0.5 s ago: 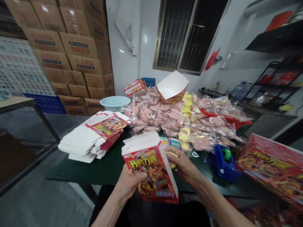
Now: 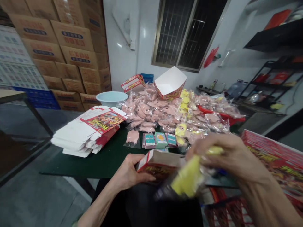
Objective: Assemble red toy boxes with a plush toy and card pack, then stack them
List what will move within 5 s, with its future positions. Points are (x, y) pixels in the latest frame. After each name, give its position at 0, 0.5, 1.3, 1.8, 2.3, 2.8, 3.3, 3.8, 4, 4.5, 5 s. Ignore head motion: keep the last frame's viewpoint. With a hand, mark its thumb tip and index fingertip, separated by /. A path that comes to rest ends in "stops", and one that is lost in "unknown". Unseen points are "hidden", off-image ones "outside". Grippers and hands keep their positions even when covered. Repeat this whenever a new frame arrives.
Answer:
red toy box: (160, 166) (156, 170) (152, 159) (143, 158) (114, 157) (115, 161) (116, 160) stops
bagged yellow plush toy: (189, 175) (173, 149) (157, 145) hidden hidden hidden hidden hidden hidden hidden hidden
left hand: (153, 179)/(154, 167) (156, 182)/(159, 168) (151, 173)/(152, 161) (145, 169)/(146, 158) (121, 162)/(116, 156) (117, 166)/(114, 161) (120, 165)/(117, 159) (120, 164)/(116, 159) (120, 163)/(117, 159) (119, 165)/(117, 159) (118, 165)/(117, 158)
right hand: (204, 154)/(203, 151) (177, 142)/(172, 143) (162, 146)/(160, 142) (151, 154)/(145, 155) (164, 158)/(158, 156) (174, 145)/(173, 140) (174, 143)/(176, 145) (177, 145)/(177, 147) (181, 137)/(180, 141) (176, 135)/(176, 139) (178, 131)/(173, 126)

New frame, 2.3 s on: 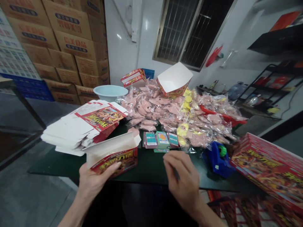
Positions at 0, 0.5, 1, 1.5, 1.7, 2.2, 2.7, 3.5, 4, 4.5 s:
red toy box: (114, 158) (114, 161) (115, 161) (115, 161) (116, 161) (117, 161) (117, 160) (117, 160) (117, 160) (140, 160)
orange and blue card pack: hidden hidden hidden hidden hidden hidden hidden (165, 137) (169, 132) (196, 130)
left hand: (121, 163)/(116, 156) (116, 168)/(114, 161) (120, 167)/(116, 160) (120, 165)/(116, 160) (121, 165)/(117, 159) (119, 166)/(117, 159) (117, 166)/(117, 158) (117, 167)/(116, 159) (118, 168)/(117, 160) (136, 170)/(136, 158)
right hand: (170, 161)/(164, 159) (176, 145)/(175, 140) (176, 144)/(178, 146) (179, 146)/(179, 148) (185, 138)/(183, 142) (179, 135)/(179, 139) (182, 132)/(176, 126) (165, 143)/(164, 139) (172, 131)/(171, 134) (198, 132)/(203, 121)

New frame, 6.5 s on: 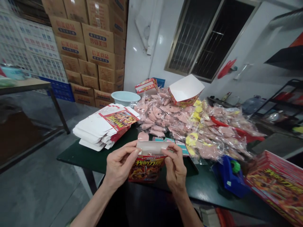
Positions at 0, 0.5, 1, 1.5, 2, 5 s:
red toy box: (148, 165) (148, 166) (151, 170) (148, 171) (150, 170) (152, 159)
left hand: (136, 153)/(140, 152) (140, 149)/(140, 148) (142, 162)/(142, 156) (141, 160)/(143, 160) (143, 170)/(143, 158) (149, 163)/(149, 157)
right hand: (166, 158)/(162, 152) (168, 162)/(165, 157) (166, 166)/(166, 160) (165, 175)/(161, 163) (160, 176)/(170, 162) unknown

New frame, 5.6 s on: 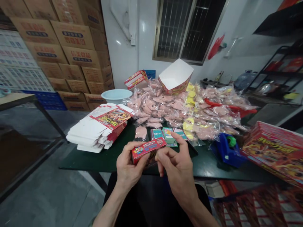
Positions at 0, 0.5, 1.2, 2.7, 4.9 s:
red toy box: (149, 152) (147, 155) (148, 156) outside (302, 164)
left hand: (147, 154)/(142, 145) (148, 158)/(142, 147) (146, 158)/(153, 147) (197, 154)/(203, 150) (282, 161)/(266, 156)
right hand: (161, 152)/(172, 134) (153, 153)/(161, 137) (153, 151)/(163, 136) outside (294, 173)/(302, 169)

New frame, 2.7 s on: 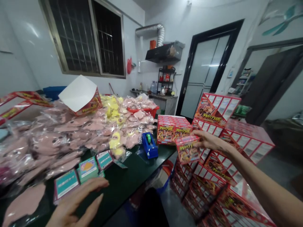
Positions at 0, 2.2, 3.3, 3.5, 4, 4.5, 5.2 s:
red toy box: (188, 149) (179, 137) (174, 152) hidden hidden hidden hidden
left hand: (108, 189)/(113, 179) (173, 140)/(168, 140) (94, 182)/(99, 172) outside unknown
right hand: (193, 146)/(192, 140) (179, 144)/(181, 138) (144, 166)/(145, 158) (67, 192)/(67, 191) outside unknown

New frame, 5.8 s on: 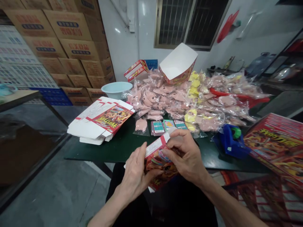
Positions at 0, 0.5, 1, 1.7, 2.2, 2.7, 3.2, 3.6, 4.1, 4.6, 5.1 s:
red toy box: (160, 163) (147, 134) (149, 137) (149, 137) (151, 137) (154, 138) (156, 139) (155, 137) (152, 138) stops
left hand: (159, 169)/(150, 145) (144, 136)/(143, 133) (144, 143)/(141, 140) (136, 126)/(140, 123) (139, 124)/(143, 125) (147, 132)/(150, 127) (145, 135)/(153, 129) (149, 139)/(152, 131) (148, 137)/(142, 125) stops
right hand: (165, 149)/(168, 151) (173, 124)/(178, 116) (160, 132)/(167, 120) (165, 129)/(158, 126) (167, 125)/(163, 124) (168, 128)/(165, 127) (169, 130)/(162, 128) (166, 134)/(161, 126) (231, 136)/(227, 135) (243, 135)/(242, 136) (239, 145)/(240, 145)

